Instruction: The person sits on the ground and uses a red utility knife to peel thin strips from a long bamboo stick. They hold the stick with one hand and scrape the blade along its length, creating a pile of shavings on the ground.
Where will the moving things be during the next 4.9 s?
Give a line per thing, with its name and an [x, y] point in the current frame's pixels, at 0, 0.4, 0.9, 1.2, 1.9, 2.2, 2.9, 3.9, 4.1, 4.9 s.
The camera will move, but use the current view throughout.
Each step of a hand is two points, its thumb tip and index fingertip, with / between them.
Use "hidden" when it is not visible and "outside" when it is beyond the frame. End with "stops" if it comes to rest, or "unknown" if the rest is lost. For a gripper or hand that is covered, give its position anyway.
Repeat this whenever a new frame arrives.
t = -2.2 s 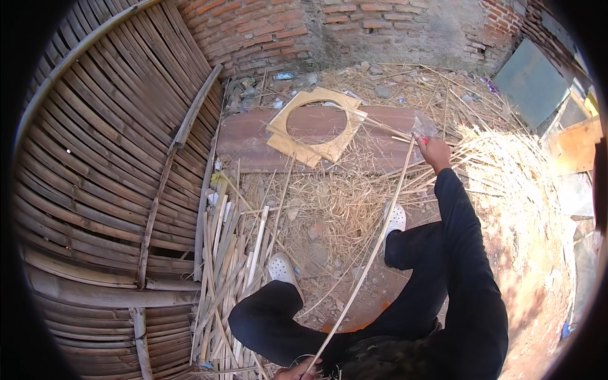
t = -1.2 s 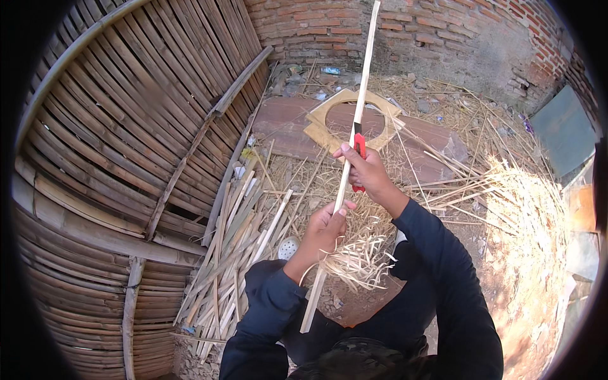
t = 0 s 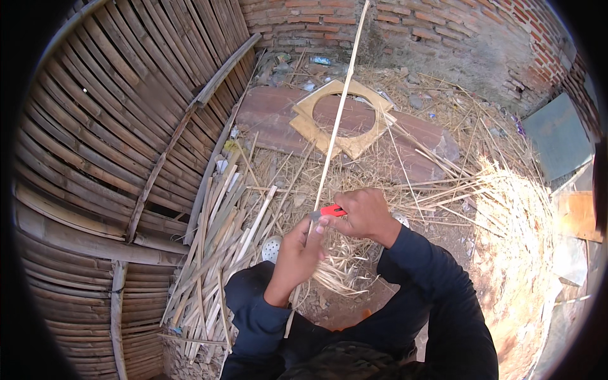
long bamboo stick: [325, 173] [322, 188] [319, 191] [329, 199] [351, 218] [376, 231] [350, 186] [368, 250] [361, 252] [352, 171]
red utility knife: [333, 211] [332, 200] [329, 206] [352, 169] [404, 144] [397, 148] [377, 160] [439, 148] [430, 153] [358, 193]
left hand: [324, 227]/[326, 215] [317, 235]/[318, 222] [312, 242]/[310, 223] [316, 249]/[317, 232] [322, 276]/[324, 259] [327, 295]/[336, 280] [320, 269]/[323, 252] [271, 369]/[271, 356] [262, 364]/[263, 351] [341, 218]/[354, 211]
right hand: [321, 222]/[345, 213] [317, 210]/[343, 202] [314, 222]/[337, 211] [340, 174]/[357, 175] [395, 142]/[406, 145] [449, 138]/[446, 144] [365, 163]/[385, 161] [437, 141]/[441, 146] [472, 159]/[470, 172] [344, 205]/[360, 195]

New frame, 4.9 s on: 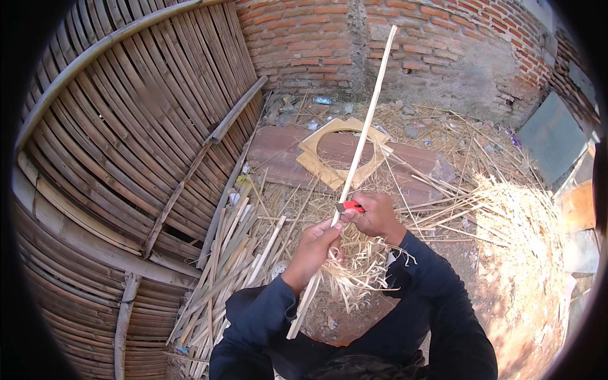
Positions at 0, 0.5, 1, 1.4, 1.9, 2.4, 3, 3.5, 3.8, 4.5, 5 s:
long bamboo stick: [347, 187] [338, 197] [338, 212] [347, 233] [337, 238] [349, 226] [344, 245] [284, 260] [330, 238] [333, 236] [336, 238]
red utility knife: [353, 206] [350, 200] [357, 188] [370, 170] [364, 186] [380, 177] [371, 185] [409, 193] [360, 199] [351, 231] [346, 241]
left hand: [340, 225]/[351, 221] [333, 234]/[340, 230] [334, 258]/[340, 251] [340, 301]/[346, 292] [327, 299]/[333, 291] [329, 310]/[334, 300] [329, 318]/[332, 306] [283, 320]/[285, 311] [318, 315]/[320, 302] [321, 294]/[333, 285] [334, 285]/[342, 276]
right hand: [342, 215]/[357, 210] [337, 209]/[359, 200] [346, 193]/[366, 184] [364, 177]/[379, 173] [360, 179]/[368, 195] [370, 176]/[383, 181] [362, 191]/[376, 182] [397, 179]/[406, 189] [353, 197]/[365, 197] [342, 240]/[358, 234] [336, 256]/[356, 240]

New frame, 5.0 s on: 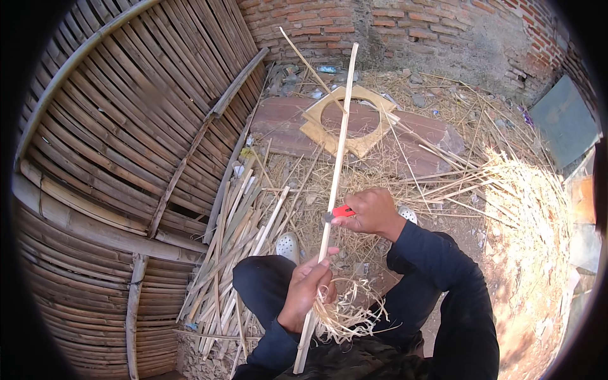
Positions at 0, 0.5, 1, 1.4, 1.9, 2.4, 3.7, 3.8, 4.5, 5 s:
long bamboo stick: [331, 209] [328, 211] [390, 228] [314, 184] [341, 204] [330, 220] [322, 215] [342, 219] [315, 210] [310, 216]
red utility knife: [343, 212] [347, 178] [401, 128] [364, 167] [363, 147] [358, 150] [341, 171] [375, 128] [332, 207] [324, 211]
left hand: [327, 260]/[337, 250] [332, 268]/[340, 258] [343, 318]/[353, 308] [314, 246]/[323, 235] [330, 275]/[338, 263] [324, 282]/[332, 274] [327, 266]/[331, 249] [340, 282]/[345, 264] [318, 255]/[323, 239] [314, 271]/[316, 252]
right hand: [331, 228]/[354, 211] [337, 191]/[358, 175] [393, 126]/[403, 137] [357, 172]/[370, 171] [353, 155]/[370, 150] [361, 143]/[370, 159] [329, 178]/[349, 170] [359, 130]/[374, 138] [321, 219]/[343, 208] [312, 223]/[332, 210]

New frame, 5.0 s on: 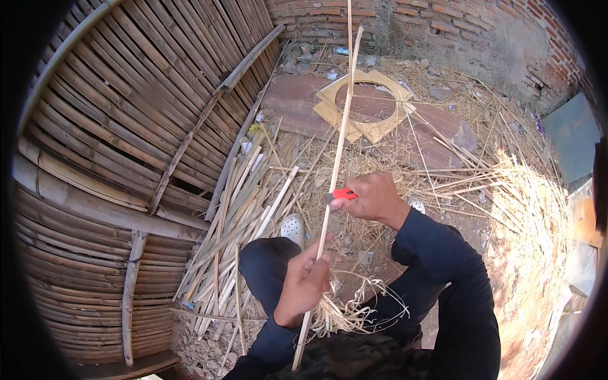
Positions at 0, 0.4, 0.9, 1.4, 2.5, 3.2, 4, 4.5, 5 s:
long bamboo stick: [330, 199] [335, 194] [358, 205] [326, 185] [327, 199] [348, 203] [334, 185] [329, 179] [323, 194]
red utility knife: [344, 195] [350, 193] [389, 130] [335, 224] [350, 170] [389, 122] [348, 188] [345, 178] [341, 154]
left hand: [330, 259]/[332, 238] [330, 262]/[334, 241] [339, 286]/[345, 266] [322, 246]/[324, 225] [320, 263]/[324, 242] [332, 272]/[339, 253] [327, 241]/[347, 232] [334, 246]/[347, 239] [330, 251]/[342, 245]
right hand: [331, 207]/[351, 195] [338, 206]/[363, 190] [378, 129]/[388, 129] [326, 237]/[345, 218] [337, 179]/[358, 175] [379, 116]/[391, 133] [336, 203]/[360, 189] [336, 195]/[361, 172] [330, 166]/[354, 154]

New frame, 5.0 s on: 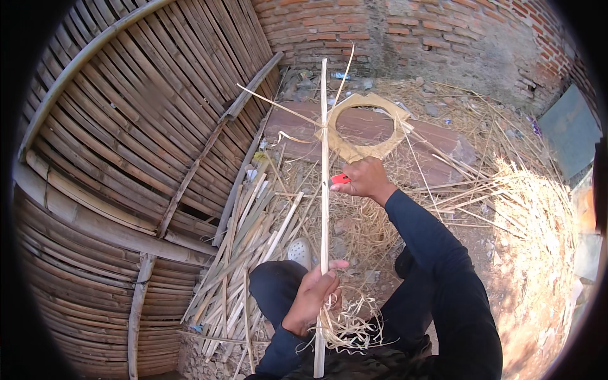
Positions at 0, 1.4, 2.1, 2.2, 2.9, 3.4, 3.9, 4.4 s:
long bamboo stick: [325, 218] [342, 212] [329, 209] [334, 193] [338, 194] [344, 195] [353, 217] [338, 214]
red utility knife: [340, 180] [363, 159] [403, 162] [383, 171] [366, 156] [366, 161] [373, 158] [357, 168]
left hand: [334, 271]/[346, 265] [339, 276]/[351, 266] [325, 274]/[335, 265] [328, 269]/[339, 261] [328, 284]/[339, 273] [331, 288]/[341, 279] [347, 291]/[354, 283] [338, 296]/[349, 288]
right hand: [330, 192]/[352, 179] [355, 165]/[372, 158] [395, 159]/[405, 165] [378, 175]/[389, 173] [358, 162]/[373, 159] [356, 167]/[374, 163] [367, 164]/[381, 154] [349, 162]/[363, 166]

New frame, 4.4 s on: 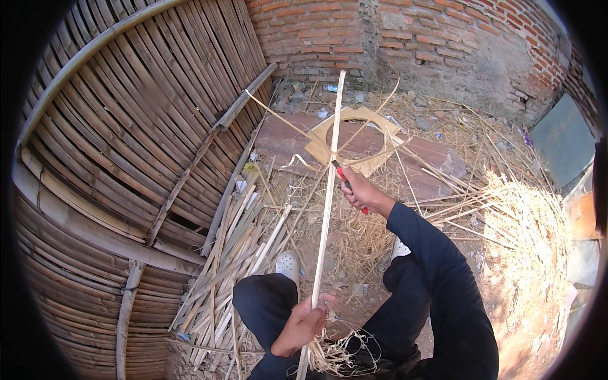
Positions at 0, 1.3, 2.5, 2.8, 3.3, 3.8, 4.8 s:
long bamboo stick: [325, 228] [329, 236] [307, 220] [315, 218] [325, 217] [340, 237] [311, 212]
red utility knife: [346, 182] [352, 177] [325, 247] [329, 241] [343, 191] [365, 157] [328, 220]
left hand: [325, 309]/[336, 301] [320, 323]/[329, 317] [299, 268]/[305, 280] [306, 272]/[308, 287] [319, 281]/[319, 299] [331, 287]/[330, 302] [314, 267]/[317, 283]
right hand: [338, 177]/[352, 180] [346, 182]/[361, 173] [317, 255]/[336, 242] [318, 248]/[339, 236] [331, 202]/[354, 192] [356, 159]/[370, 160] [317, 233]/[342, 221]

